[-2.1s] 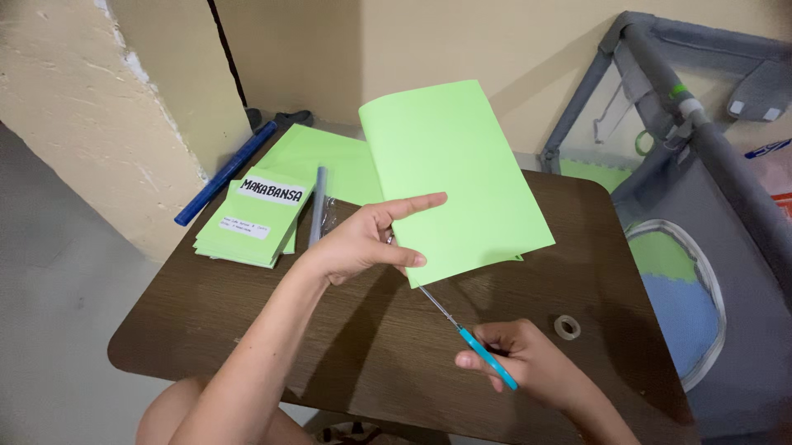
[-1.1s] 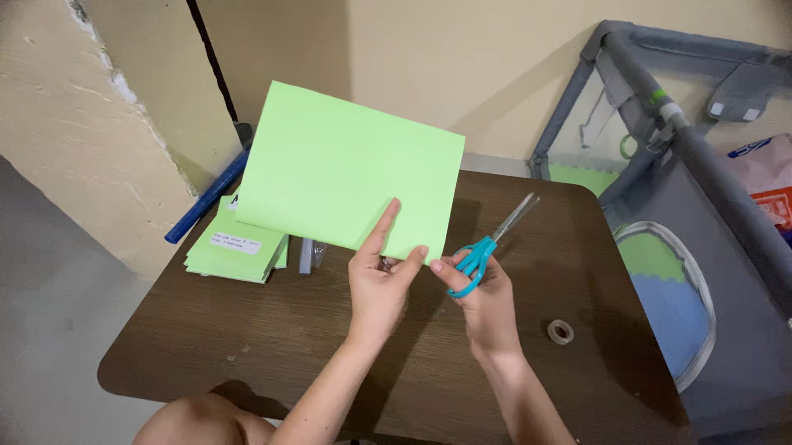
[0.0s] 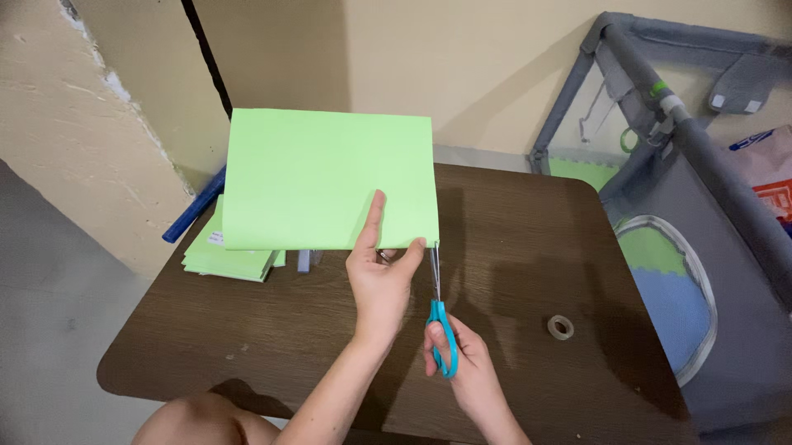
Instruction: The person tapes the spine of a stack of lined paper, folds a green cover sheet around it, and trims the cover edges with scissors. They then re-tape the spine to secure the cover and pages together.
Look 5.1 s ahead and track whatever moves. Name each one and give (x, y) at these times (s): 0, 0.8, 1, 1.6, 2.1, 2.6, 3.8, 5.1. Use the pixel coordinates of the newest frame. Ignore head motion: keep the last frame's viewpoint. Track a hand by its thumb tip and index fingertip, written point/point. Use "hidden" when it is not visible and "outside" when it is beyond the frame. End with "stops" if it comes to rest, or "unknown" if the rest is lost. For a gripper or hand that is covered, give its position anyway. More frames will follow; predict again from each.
green-covered notebook: (332, 180) (327, 186) (325, 190) (327, 191) (327, 190) (327, 191) (419, 184) (413, 271)
teal-handled scissors: (438, 307) (437, 302) (436, 300) (437, 299) (440, 299) (439, 303) (574, 188) (533, 247)
left hand: (421, 242)/(380, 190) (421, 239)/(375, 191) (420, 237)/(373, 191) (421, 238)/(374, 192) (422, 238)/(376, 194) (420, 238)/(372, 194) (412, 244)/(340, 195) (394, 256)/(430, 271)
right hand: (434, 322)/(428, 346) (426, 316)/(430, 344) (426, 315)/(432, 344) (429, 313)/(431, 342) (429, 313)/(433, 339) (428, 321)/(425, 337) (502, 201)/(512, 184) (495, 257)/(519, 245)

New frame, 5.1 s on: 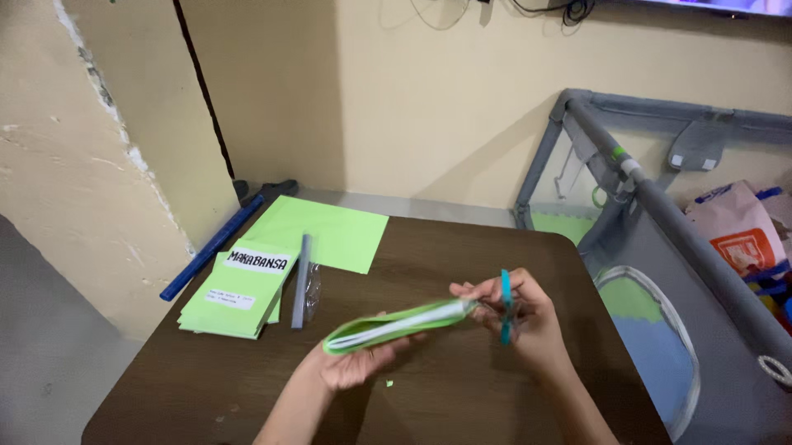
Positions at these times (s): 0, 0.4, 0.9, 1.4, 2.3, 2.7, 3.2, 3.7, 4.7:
green-covered notebook: (401, 325) (417, 306) (419, 326) (441, 347) (431, 356) (430, 356) (436, 353) (435, 356) (427, 324)
teal-handled scissors: (506, 300) (518, 285) (483, 307) (490, 322) (495, 338) stops
left hand: (383, 310)/(417, 325) (380, 307)/(379, 271) (394, 326)/(372, 292) (413, 362)/(413, 327) (443, 358)/(430, 323) (431, 344)/(418, 311) (426, 347)/(409, 315) (413, 334)/(394, 326) (397, 305)/(405, 301)
right hand: (474, 310)/(495, 299) (492, 283)/(485, 292) (464, 317)/(474, 318) (483, 341)/(500, 328) (445, 333)/(446, 312) (437, 331)/(448, 308) (431, 345)/(444, 322) (435, 342)/(449, 322) (467, 299)/(453, 314)

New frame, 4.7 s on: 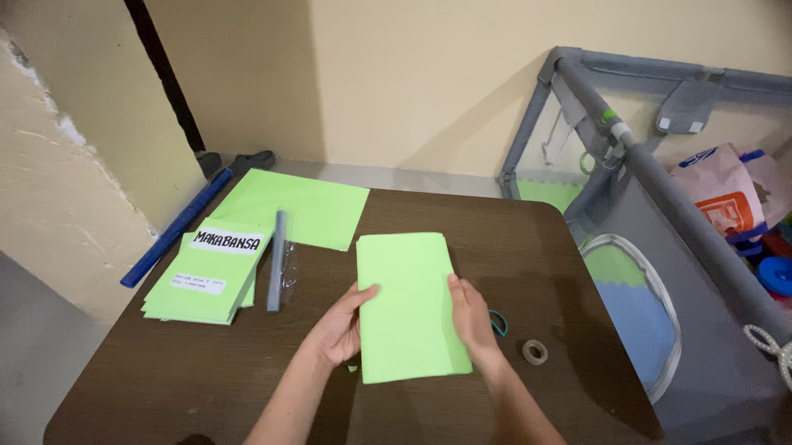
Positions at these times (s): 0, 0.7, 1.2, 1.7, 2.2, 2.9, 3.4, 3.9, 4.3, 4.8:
green-covered notebook: (410, 307) (403, 285) (398, 259) (400, 244) (381, 240) (371, 237) (366, 232) stops
teal-handled scissors: (496, 321) (496, 321) (496, 321) (470, 315) (469, 345) (465, 343) (437, 380) (389, 377) stops
left hand: (377, 288)/(386, 283) (382, 300)/(395, 290) (373, 284)/(380, 272) (362, 261)/(381, 258) (353, 259)/(363, 246) (350, 265)/(354, 253) (345, 259)/(351, 249) stops
right hand: (452, 279)/(437, 293) (469, 285)/(470, 285) (482, 332)/(505, 332) (461, 338)/(469, 325) (491, 361)/(500, 359) (474, 370)/(488, 368) (443, 401)/(449, 413) (396, 394)/(412, 422) stops

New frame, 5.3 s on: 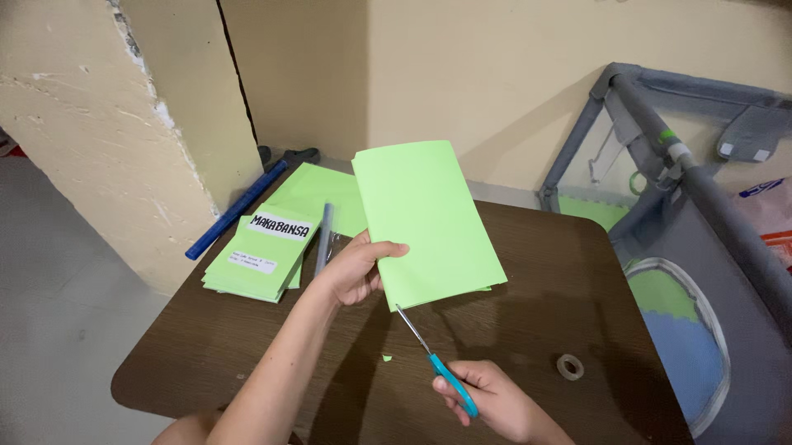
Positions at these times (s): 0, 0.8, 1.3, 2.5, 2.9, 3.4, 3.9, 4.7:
green-covered notebook: (426, 224) (426, 223) (426, 222) (415, 208) (368, 198) (368, 193) (370, 186) (355, 188)
teal-handled scissors: (434, 358) (434, 358) (435, 358) (443, 355) (492, 287) (506, 267) (514, 269) (459, 328)
left hand: (403, 246)/(408, 239) (406, 245)/(411, 234) (402, 244)/(408, 234) (400, 239)/(401, 226) (391, 232)/(391, 225) (404, 242)/(406, 234) (440, 256)/(431, 243) (436, 253)/(420, 230)
right hand: (437, 378)/(450, 402) (436, 377)/(451, 404) (435, 378)/(452, 407) (441, 374)/(447, 393) (451, 298)/(456, 298) (453, 274)/(464, 278) (459, 277)/(472, 281) (449, 331)/(434, 355)

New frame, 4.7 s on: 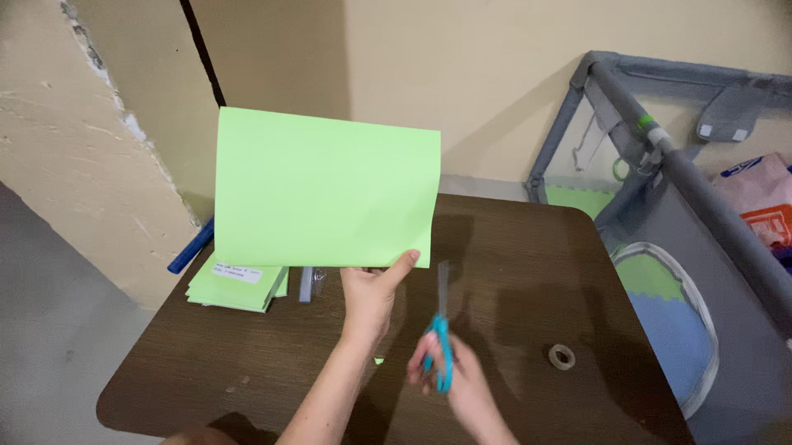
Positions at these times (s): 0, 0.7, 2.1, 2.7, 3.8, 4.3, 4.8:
green-covered notebook: (327, 192) (319, 197) (316, 201) (343, 204) (428, 281) (430, 312) (443, 287)
teal-handled scissors: (442, 326) (431, 324) (433, 322) (504, 262) (501, 338) stops
left hand: (414, 253)/(397, 230) (412, 252)/(394, 234) (409, 249)/(392, 231) (422, 261)/(407, 243) (413, 365)/(414, 316) (408, 314)/(416, 309) (373, 315)/(375, 299)
right hand: (432, 330)/(419, 355) (421, 334)/(421, 368) (426, 334)/(422, 361) (445, 273)/(458, 274) (506, 288)/(505, 297) (470, 292)/(462, 276) (467, 298)/(463, 279)

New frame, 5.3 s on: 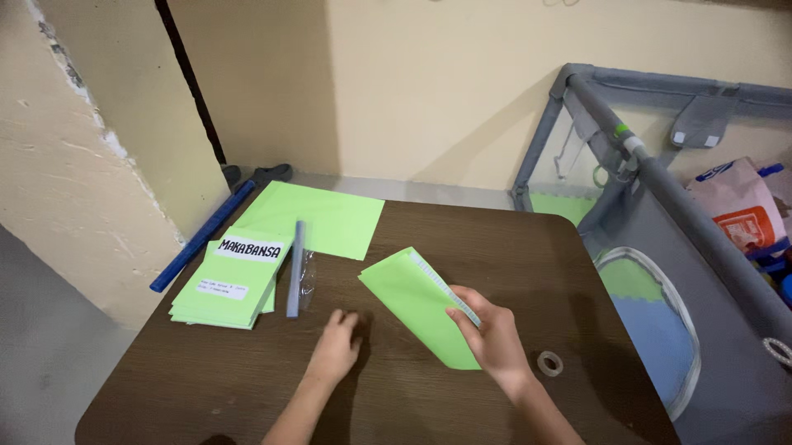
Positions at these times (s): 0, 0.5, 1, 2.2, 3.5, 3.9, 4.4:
green-covered notebook: (427, 307) (414, 338) (393, 361) (377, 359) (382, 361) (384, 343) (383, 334)
left hand: (356, 340)/(357, 318) (342, 300)/(389, 315) (340, 358)/(338, 335) (402, 353)/(399, 324) (378, 397)/(376, 374) (384, 341)/(386, 326) (416, 377)/(423, 329)
right hand: (447, 310)/(443, 291) (422, 356)/(409, 335) (405, 414)/(404, 376) (394, 342)/(407, 320) (402, 419)/(398, 379) (431, 314)/(428, 304) (433, 280)/(440, 257)

